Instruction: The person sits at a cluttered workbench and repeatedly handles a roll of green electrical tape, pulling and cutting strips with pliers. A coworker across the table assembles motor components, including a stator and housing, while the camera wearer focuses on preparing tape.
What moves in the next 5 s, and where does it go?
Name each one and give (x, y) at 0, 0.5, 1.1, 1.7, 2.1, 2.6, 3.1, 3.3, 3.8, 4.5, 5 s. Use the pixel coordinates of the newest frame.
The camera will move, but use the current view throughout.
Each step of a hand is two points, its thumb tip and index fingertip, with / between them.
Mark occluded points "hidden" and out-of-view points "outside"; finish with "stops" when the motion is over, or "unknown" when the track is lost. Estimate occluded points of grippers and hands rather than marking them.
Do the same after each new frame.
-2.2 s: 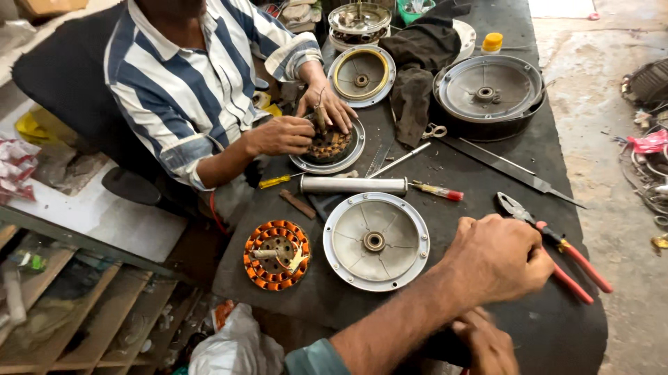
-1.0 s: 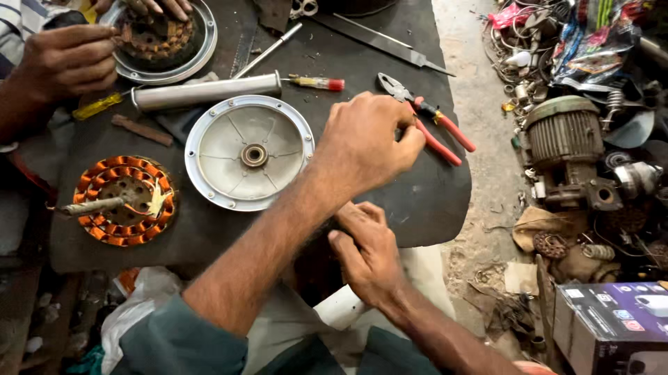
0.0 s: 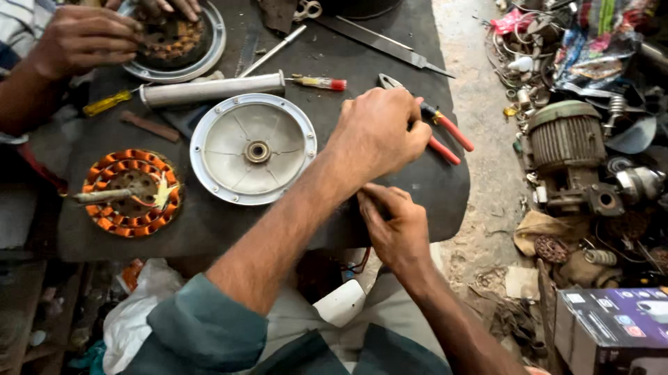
green ring-shaped roll: hidden hidden hidden hidden hidden hidden hidden (372, 176) hidden hidden (406, 121)
left hand: (417, 126)/(401, 138) (415, 121)/(404, 130) (411, 125)/(400, 136) (415, 132)/(410, 136) (413, 133)/(411, 130) (414, 133)/(410, 130) (414, 128)/(404, 136) (412, 127)/(404, 133) (428, 124)/(423, 123) (436, 131)/(428, 115) (422, 119)/(418, 124)
right hand: (366, 200)/(367, 186) (354, 225)/(351, 209) (345, 231)/(341, 219) (366, 210)/(357, 197) (353, 223)/(351, 195) (359, 219)/(358, 199) (361, 217)/(364, 195) (356, 212)/(356, 196) (385, 212)/(382, 196) (375, 212)/(373, 189) (358, 217)/(358, 186)

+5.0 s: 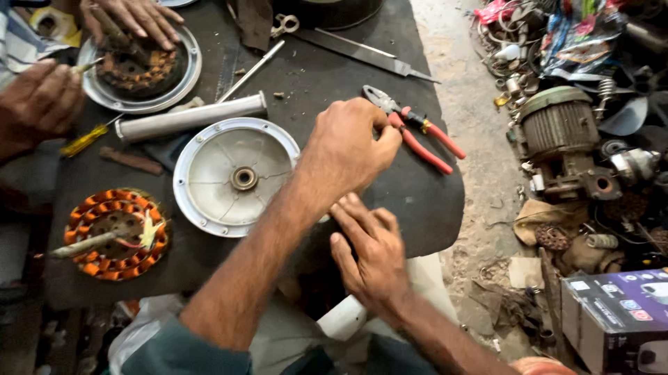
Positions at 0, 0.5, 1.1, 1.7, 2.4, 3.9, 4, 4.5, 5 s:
green ring-shaped roll: (374, 131) (370, 146) (320, 178) (329, 185) hidden (331, 199) (337, 202) (326, 213) (324, 218)
small brown sandpaper strip: hidden hidden hidden hidden hidden (397, 177) (402, 162) (395, 135) (389, 137)
left hand: (389, 127)/(386, 132) (391, 133)/(384, 140) (320, 167)/(326, 155) (349, 171)/(354, 160) (395, 135)/(383, 141) (337, 189)/(339, 173) (329, 216)/(331, 195) (322, 244)/(317, 218) (324, 245)/(319, 218)
right hand: (335, 234)/(332, 202) (326, 242)/(327, 222) (341, 228)/(339, 211) (323, 257)/(323, 251) (352, 239)/(352, 239) (402, 196)/(399, 187) (403, 168)/(405, 160) (401, 146)/(407, 137) (401, 151)/(407, 140)

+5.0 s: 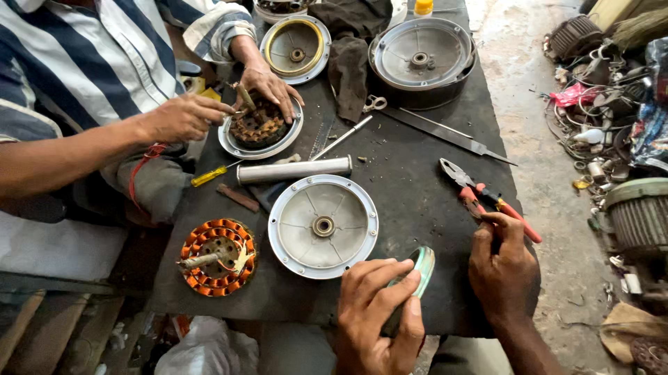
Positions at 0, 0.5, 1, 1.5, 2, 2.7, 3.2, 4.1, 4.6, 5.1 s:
green ring-shaped roll: (417, 277) (417, 278) (415, 276) (419, 268) (426, 254) (455, 227) stops
left hand: (414, 302)/(414, 276) (415, 303)/(415, 277) (425, 292)/(417, 265) (434, 270)/(428, 245) (437, 255)/(425, 232) (467, 232)/(457, 223) (486, 235)/(462, 204) (484, 233)/(445, 227) stops

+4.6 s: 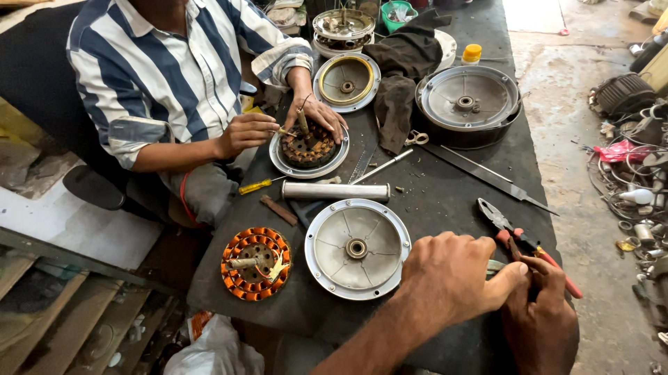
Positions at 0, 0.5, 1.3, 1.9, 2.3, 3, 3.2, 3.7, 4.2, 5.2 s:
green ring-shaped roll: (495, 269) (493, 273) (484, 274) (480, 266) (483, 261) (488, 263) (486, 271) (486, 264) (497, 266) hidden
small brown sandpaper strip: (516, 251) (512, 253) (518, 258) (516, 254) (535, 259) (531, 258) hidden hidden hidden hidden
left hand: (523, 274)/(480, 266) (523, 276)/(478, 270) (513, 276)/(477, 273) (506, 262)/(479, 259) (509, 256)/(486, 253) (516, 260)/(491, 258) (529, 271)/(508, 258) (514, 262)/(494, 264) (517, 263)/(503, 256) (532, 237)/(512, 237)
right hand: (520, 268)/(532, 263) (520, 270)/(531, 264) (521, 272)/(537, 259) (515, 272)/(528, 261) (529, 275)/(540, 254) (527, 275)/(536, 255) (527, 276)/(531, 253) (465, 316)/(466, 307) (446, 316)/(445, 314) (465, 324)/(463, 320)

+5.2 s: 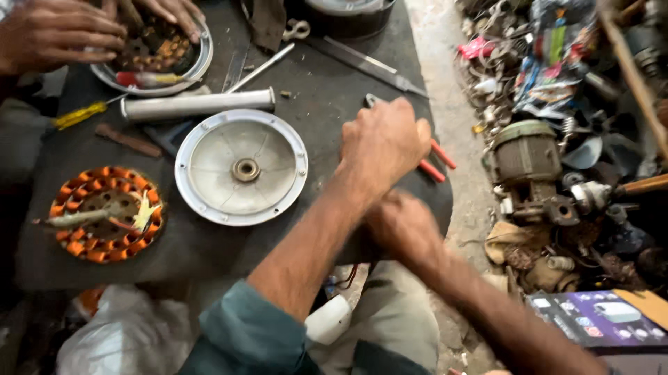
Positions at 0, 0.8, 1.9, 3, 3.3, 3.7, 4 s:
left hand: (419, 122)/(401, 127) (423, 124)/(403, 132) (427, 118)/(407, 126) (423, 111)/(407, 111) (407, 101)/(385, 108) (401, 98)/(381, 111) (404, 101)/(383, 116)
right hand: (367, 221)/(365, 218) (374, 215)/(364, 205) (393, 210)/(391, 197) (394, 202)/(383, 183) (419, 171)/(423, 171) (381, 159)/(393, 152) (387, 139)/(408, 129)

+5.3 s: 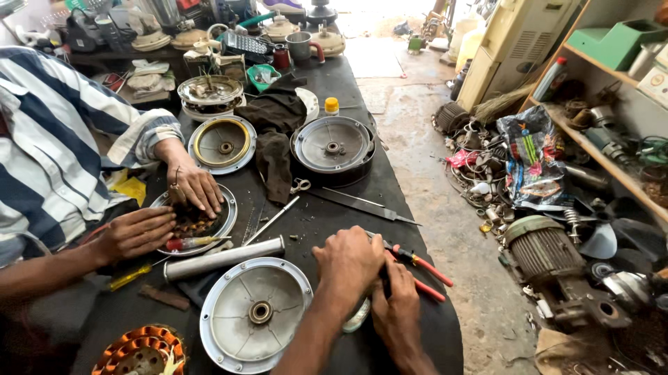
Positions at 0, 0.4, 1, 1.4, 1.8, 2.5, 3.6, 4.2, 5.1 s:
green ring-shaped roll: (359, 310) (361, 314) hidden hidden hidden hidden (393, 281) (380, 276) (392, 279)
left hand: (377, 238)/(363, 250) (382, 243)/(369, 259) (402, 251)/(386, 261) (406, 252)/(390, 263) (399, 247)/(385, 260) (404, 251)/(388, 263) (406, 272)/(391, 279) (389, 268)/(377, 274) (401, 271)/(388, 277)
right hand: (376, 279)/(384, 252) (378, 280)/(386, 255) (374, 298)/(394, 268) (375, 286)/(392, 263) (387, 295)/(387, 265) (371, 280)/(386, 250) (370, 289)/(399, 254) (371, 282)/(389, 258) (374, 301)/(393, 267)

